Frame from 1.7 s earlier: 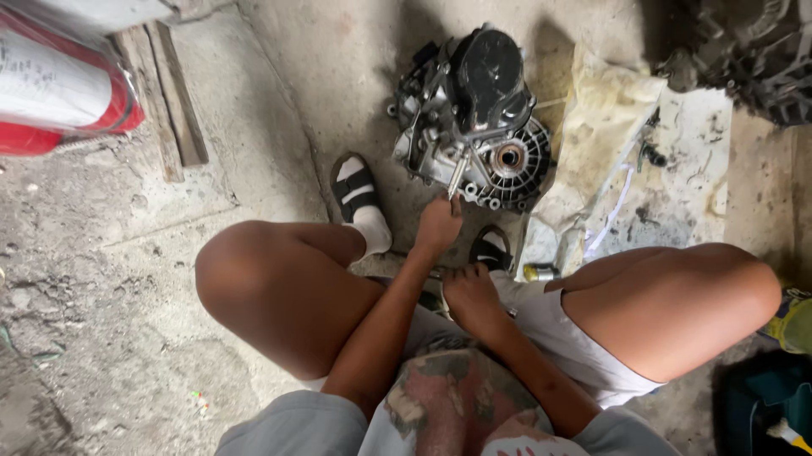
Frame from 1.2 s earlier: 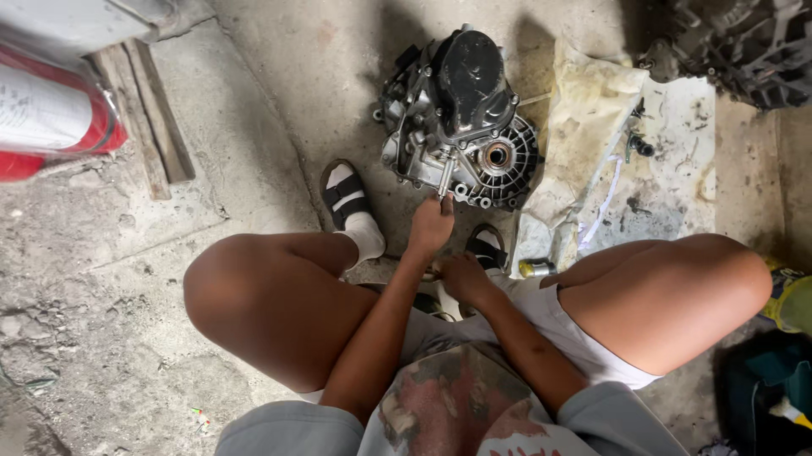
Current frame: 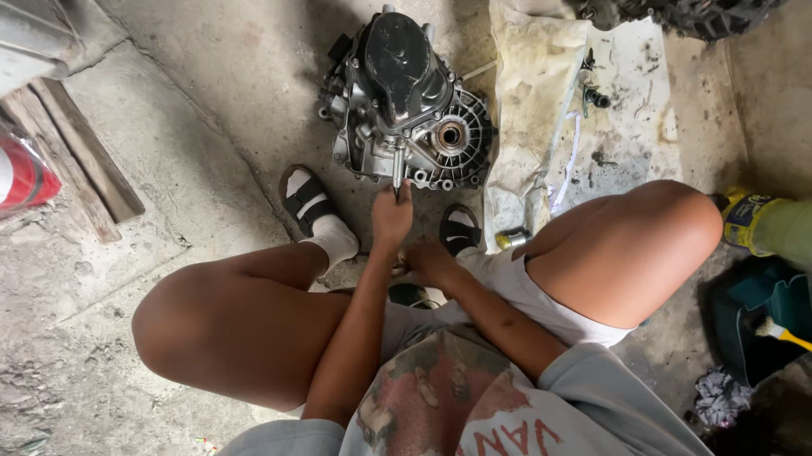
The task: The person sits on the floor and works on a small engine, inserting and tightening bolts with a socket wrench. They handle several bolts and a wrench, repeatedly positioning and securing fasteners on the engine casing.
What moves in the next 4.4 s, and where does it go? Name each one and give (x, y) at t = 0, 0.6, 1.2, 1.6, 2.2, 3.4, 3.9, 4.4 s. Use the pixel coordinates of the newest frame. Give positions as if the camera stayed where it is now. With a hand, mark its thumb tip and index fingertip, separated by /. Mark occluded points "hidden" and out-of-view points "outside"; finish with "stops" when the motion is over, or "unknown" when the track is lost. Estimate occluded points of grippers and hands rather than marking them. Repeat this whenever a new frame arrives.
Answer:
chrome socket wrench with long extension: (397, 182) (397, 180) (394, 184) (394, 181) (394, 178) (395, 157) (394, 166) (393, 175)
left hand: (407, 182)/(405, 196) (408, 178)/(404, 196) (404, 181)/(401, 191) (403, 179)/(399, 194) (404, 177)/(399, 188) (408, 112)/(402, 134) unknown
right hand: (403, 276)/(409, 265) (405, 283)/(407, 273) (411, 282)/(416, 275) (413, 283)/(425, 278) (406, 280)/(411, 269) unknown

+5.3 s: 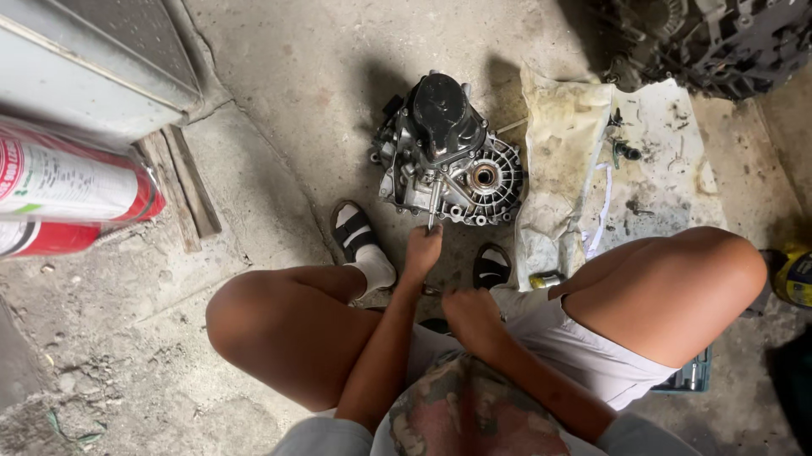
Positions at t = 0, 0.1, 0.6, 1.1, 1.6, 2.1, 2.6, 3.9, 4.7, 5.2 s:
left hand: (440, 220)/(437, 239) (440, 220)/(438, 237) (442, 218)/(440, 234) (442, 217)/(440, 232) (442, 218)/(439, 230) (443, 220)/(441, 233) (443, 220)/(440, 231) (447, 219)/(443, 229) (435, 229)/(438, 261) (433, 224)/(436, 255)
right hand: (456, 314)/(452, 295) (448, 303)/(441, 285) (446, 295)/(447, 289) (454, 305)/(460, 301) (455, 308)/(460, 306) (456, 312)/(461, 309) (459, 316)/(458, 305) (452, 297)/(461, 296) (456, 312)/(475, 312) (457, 312)/(468, 306)

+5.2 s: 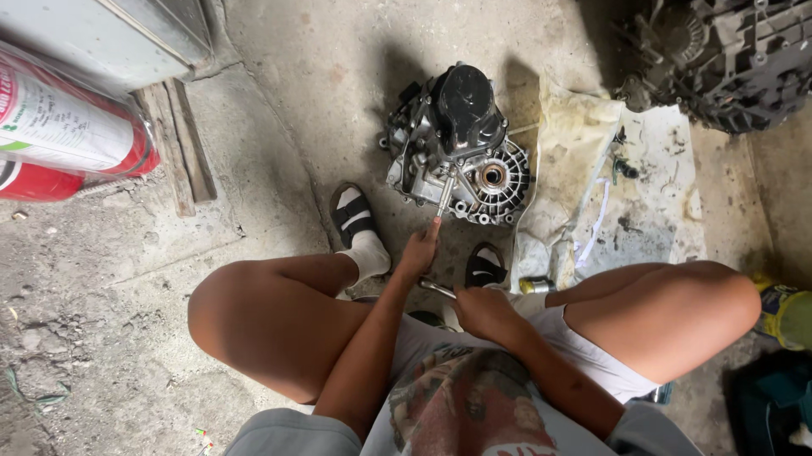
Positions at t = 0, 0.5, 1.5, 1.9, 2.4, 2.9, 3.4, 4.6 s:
left hand: (436, 217)/(434, 248) (432, 212)/(432, 244) (440, 211)/(438, 243) (440, 217)/(435, 245) (440, 221)/(436, 248) (431, 216)/(426, 245) (428, 209)/(425, 245) (435, 200)/(432, 232)
right hand: (452, 306)/(462, 301) (458, 311)/(454, 301) (462, 301)/(474, 294) (452, 297)/(467, 293) (450, 305)/(472, 310) (445, 302)/(464, 309) (450, 314)/(454, 301) (422, 289)/(424, 285)

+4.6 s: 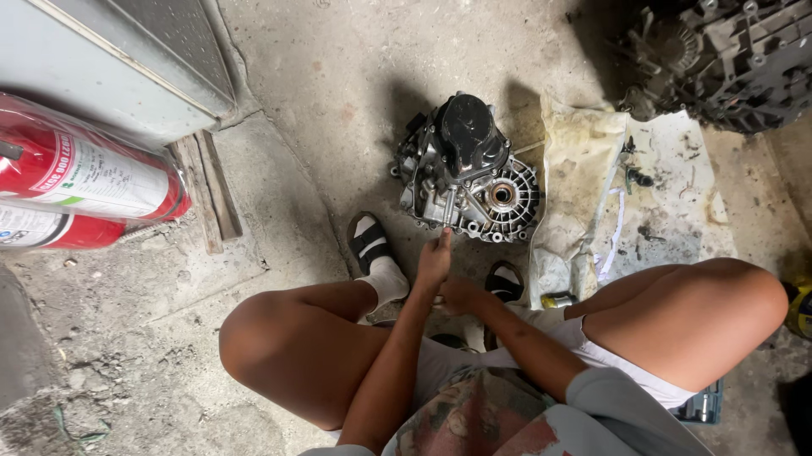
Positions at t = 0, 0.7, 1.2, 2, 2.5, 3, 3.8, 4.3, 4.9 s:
chrome socket wrench with long extension: (447, 224) (449, 225) (448, 225) (440, 235) (436, 244) (445, 241) (450, 235) stops
left hand: (448, 223)/(447, 255) (450, 227)/(451, 254) (450, 227)/(453, 248) (442, 236)/(445, 246) (439, 252)/(434, 287) (450, 243)/(446, 270) (456, 237)/(452, 254) stops
right hand: (442, 312)/(443, 308) (463, 334)/(454, 315) (422, 302)/(422, 298) (453, 318)/(469, 322) (496, 320)/(501, 315) (394, 305)/(390, 294) (432, 304)/(442, 310) (472, 326)/(481, 331) (488, 327)/(492, 325)

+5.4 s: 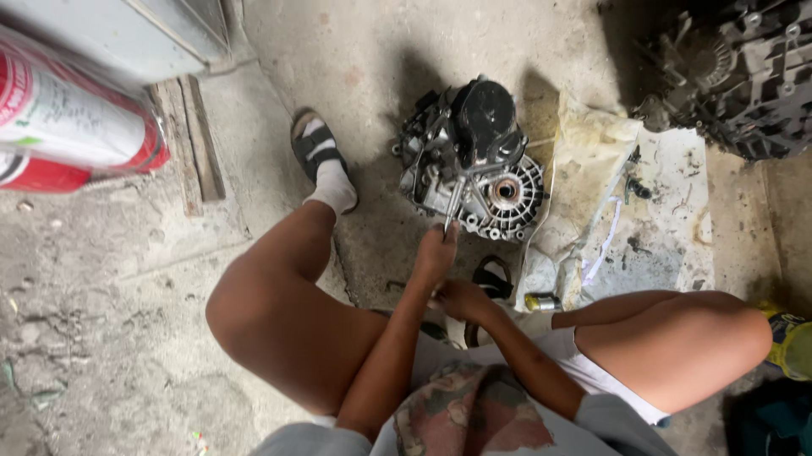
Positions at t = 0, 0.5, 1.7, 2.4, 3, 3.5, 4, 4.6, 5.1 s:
left hand: (457, 222)/(451, 237) (453, 223)/(445, 231) (442, 238)/(432, 247) (453, 234)/(448, 245) (459, 228)/(449, 240) (462, 227)/(455, 237) (463, 224)/(456, 233) (464, 223)/(459, 231) (459, 219)/(453, 224)
right hand: (434, 303)/(442, 306) (413, 279)/(416, 278) (379, 278)/(367, 268) (472, 325)/(474, 319) (366, 273)/(350, 258) (483, 323)/(490, 316) (408, 289)/(400, 271) (486, 324)/(495, 317) (399, 274)/(403, 270)

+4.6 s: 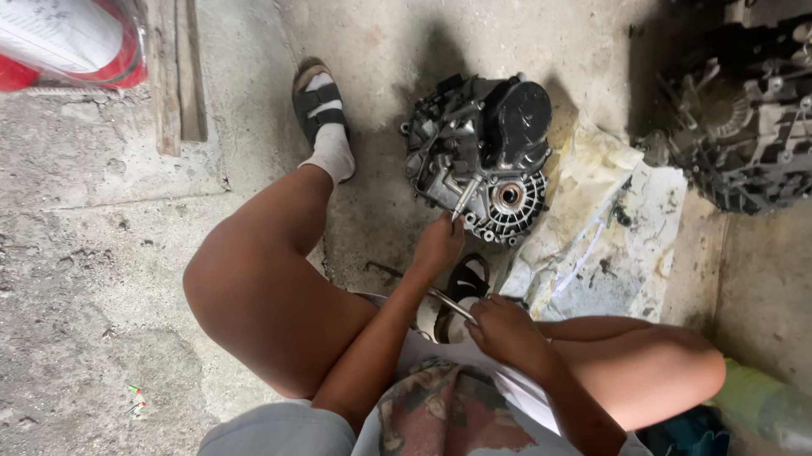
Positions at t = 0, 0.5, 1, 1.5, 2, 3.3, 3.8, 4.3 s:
chrome socket wrench with long extension: (455, 214) (454, 208) (457, 209) (435, 233) (432, 236) (440, 231) stops
left hand: (461, 219)/(453, 226) (457, 215)/(448, 218) (462, 215)/(454, 217) (445, 248)/(423, 272) (435, 249)/(419, 269) (447, 232)/(430, 258) stops
right hand: (465, 324)/(474, 318) (387, 259)/(390, 255) (456, 319)/(468, 315) (443, 317)/(453, 315) (447, 318)/(455, 309) (450, 321)/(465, 321) (440, 297)/(430, 277) (430, 298)/(431, 291)

